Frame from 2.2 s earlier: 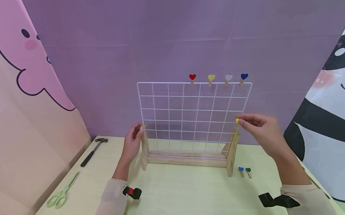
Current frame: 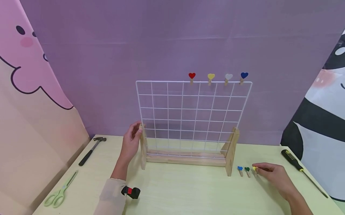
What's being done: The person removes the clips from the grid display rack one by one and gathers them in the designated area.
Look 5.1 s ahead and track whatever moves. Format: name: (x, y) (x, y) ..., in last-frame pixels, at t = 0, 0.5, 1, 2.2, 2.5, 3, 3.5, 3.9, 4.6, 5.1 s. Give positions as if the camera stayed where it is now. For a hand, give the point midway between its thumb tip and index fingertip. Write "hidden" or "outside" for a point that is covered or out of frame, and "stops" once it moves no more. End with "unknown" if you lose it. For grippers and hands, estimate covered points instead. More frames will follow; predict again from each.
right hand: (257, 165) (257, 166) (257, 166) (263, 156) (265, 141) (266, 118) (266, 101) (262, 92) (248, 80) (238, 69)

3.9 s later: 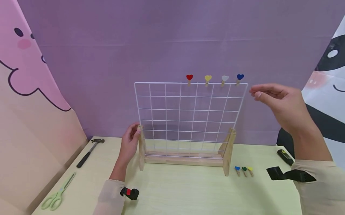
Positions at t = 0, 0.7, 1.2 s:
right hand: (257, 93) (244, 81) (234, 71)

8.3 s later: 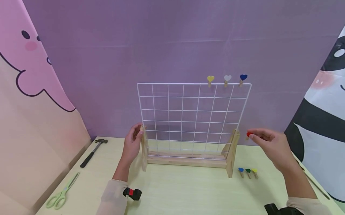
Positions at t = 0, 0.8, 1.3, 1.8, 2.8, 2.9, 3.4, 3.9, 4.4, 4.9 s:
red heart clip: (249, 136) (262, 157) (264, 164) (264, 171) (262, 172) stops
right hand: (253, 134) (264, 154) (265, 160) (266, 167) (265, 167) (264, 167) (265, 167) (270, 159) (272, 124) (272, 97)

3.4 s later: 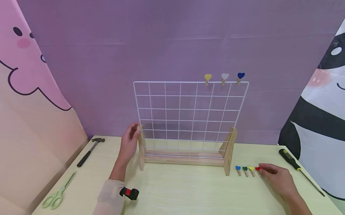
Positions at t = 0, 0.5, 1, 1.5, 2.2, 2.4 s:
right hand: (262, 165) (267, 157) (269, 123) (269, 95) (259, 73) (255, 68)

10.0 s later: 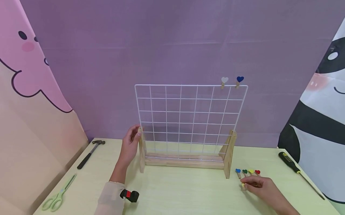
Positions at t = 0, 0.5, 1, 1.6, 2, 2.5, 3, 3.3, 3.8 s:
right hand: (246, 180) (246, 182) (246, 181) (246, 181) (248, 178) (256, 150) (264, 115) (261, 103) (258, 87)

